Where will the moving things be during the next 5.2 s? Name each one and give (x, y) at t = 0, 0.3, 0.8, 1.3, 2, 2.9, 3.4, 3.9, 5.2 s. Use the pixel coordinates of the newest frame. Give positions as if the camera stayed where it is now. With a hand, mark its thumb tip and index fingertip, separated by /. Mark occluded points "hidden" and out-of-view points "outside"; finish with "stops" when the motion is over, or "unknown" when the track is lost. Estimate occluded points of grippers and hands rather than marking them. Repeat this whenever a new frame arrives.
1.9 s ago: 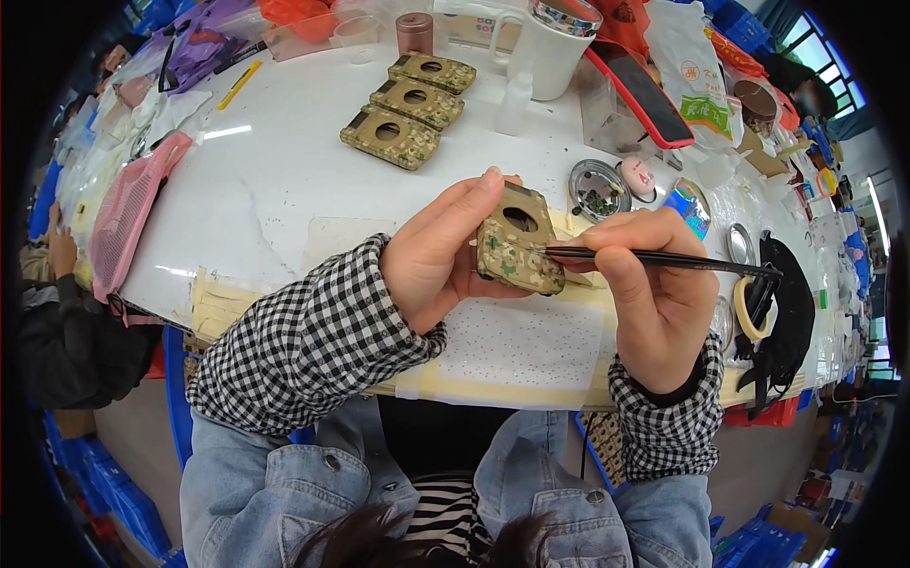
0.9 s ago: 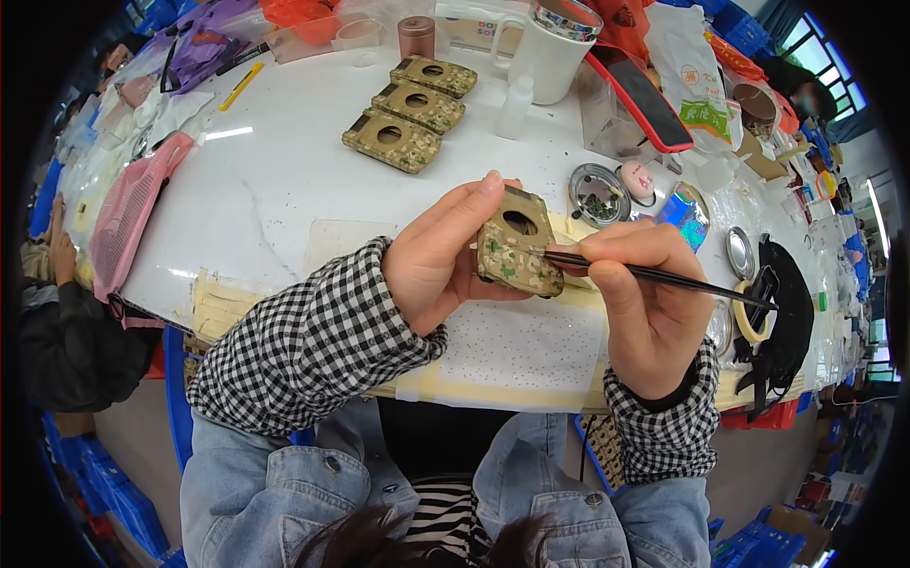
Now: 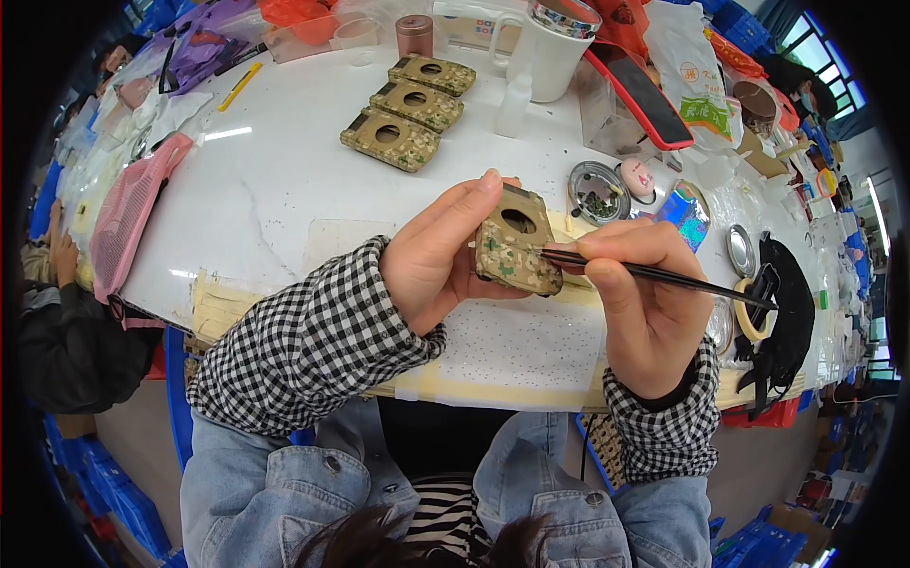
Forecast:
black tweezers: (660, 264) (660, 260) (675, 250) (652, 256) (650, 255) (650, 257) (694, 298) (639, 301) (669, 279)
thin glue applicator stick: hidden hidden (597, 264) (597, 264) (597, 264) (597, 264) (597, 264) (599, 259) (602, 239)

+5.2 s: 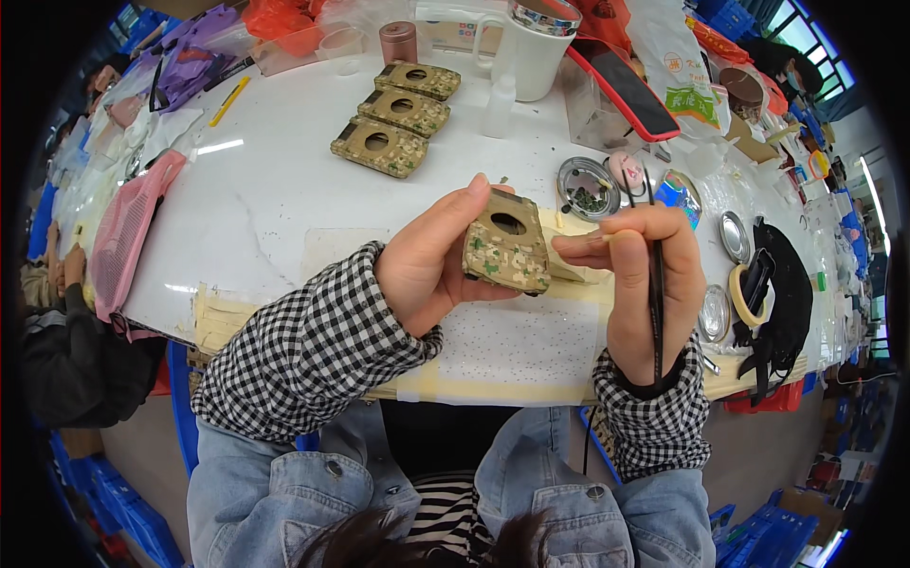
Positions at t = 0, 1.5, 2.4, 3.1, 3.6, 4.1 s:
camouflage model tank hull: (506, 241) hidden (488, 222) (497, 227) stops
black tweezers: (654, 270) (632, 336) (632, 334) (682, 274) (646, 243) (642, 245)
thin glue applicator stick: (586, 234) (582, 253) (582, 253) (582, 253) hidden hidden
right hand: (618, 233)/(609, 225) (601, 336)/(603, 333) (603, 333)/(605, 331) (663, 262)/(659, 259) (609, 233)/(605, 230) (595, 243)/(599, 231)

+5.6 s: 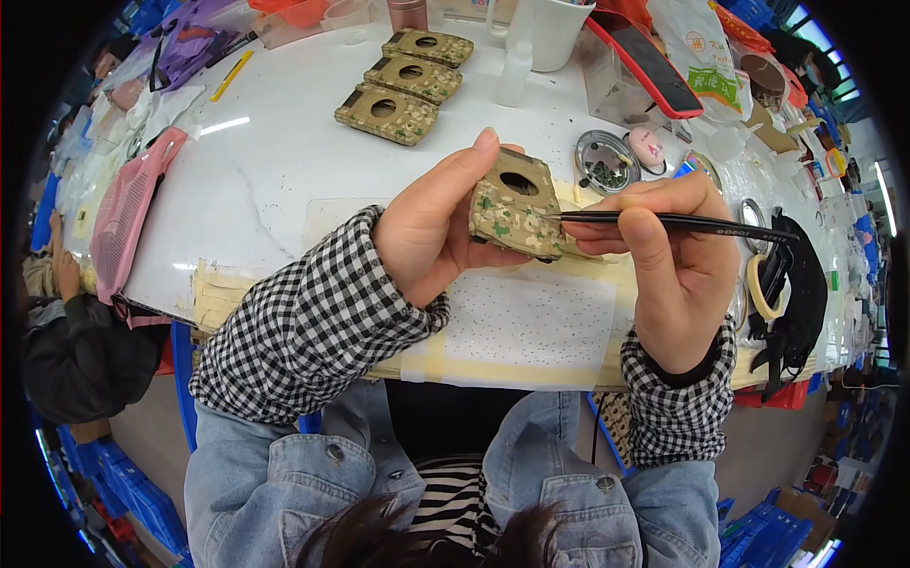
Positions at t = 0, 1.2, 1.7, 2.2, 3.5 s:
black tweezers: (671, 222) (714, 270) (667, 240) (663, 240) (604, 352)
thin glue applicator stick: hidden (647, 220) (594, 204) (590, 205) (593, 236)
right hand: (631, 213)/(630, 203) (655, 230)/(673, 212) (625, 196)/(612, 189) (617, 199)/(609, 190) (561, 352)/(567, 322)

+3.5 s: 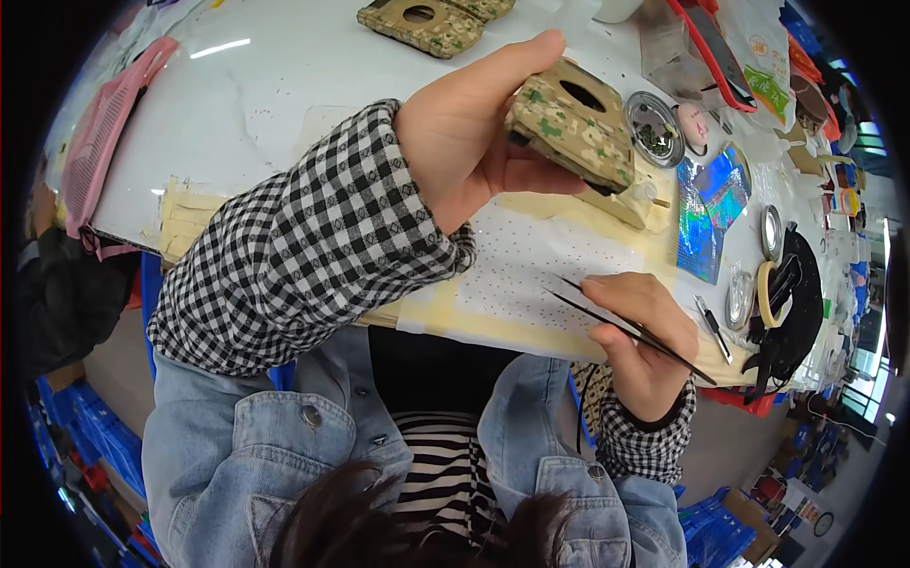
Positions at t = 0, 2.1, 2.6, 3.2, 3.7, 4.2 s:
black tweezers: (633, 329) (623, 276) (621, 276) (619, 269) stops
left hand: (552, 36)/(593, 90) (563, 40)/(603, 101) (563, 39)/(606, 103) stops
right hand: (586, 322)/(598, 289) (579, 275)/(584, 270) (577, 277)/(583, 269) (574, 266)/(579, 260) stops

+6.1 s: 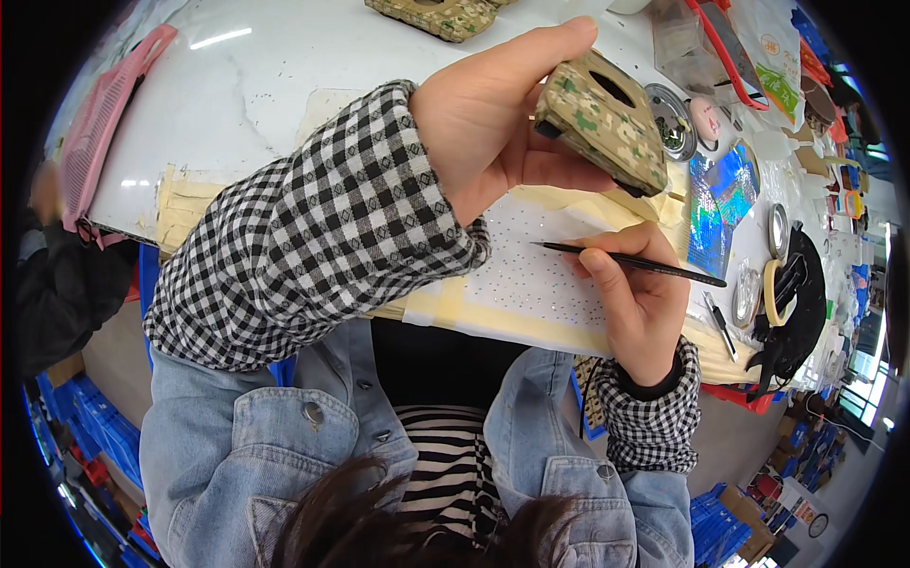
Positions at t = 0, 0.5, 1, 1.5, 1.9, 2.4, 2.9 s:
camouflage model tank hull: (601, 122) (601, 121) (597, 108) (571, 129) (574, 140) stops
black tweezers: (631, 260) (631, 260) (643, 262) (813, 228) (792, 229) (785, 227) (786, 221)
left hand: (585, 25)/(626, 93) (586, 24)/(627, 93) (576, 17)/(622, 84) (560, 40)/(607, 88) (565, 52)/(612, 104) stops
right hand: (584, 255)/(592, 250) (586, 255)/(591, 250) (600, 256)/(606, 251) (796, 197)/(773, 185) (736, 203)/(736, 192) (718, 202)/(721, 191) (728, 200)/(724, 178)

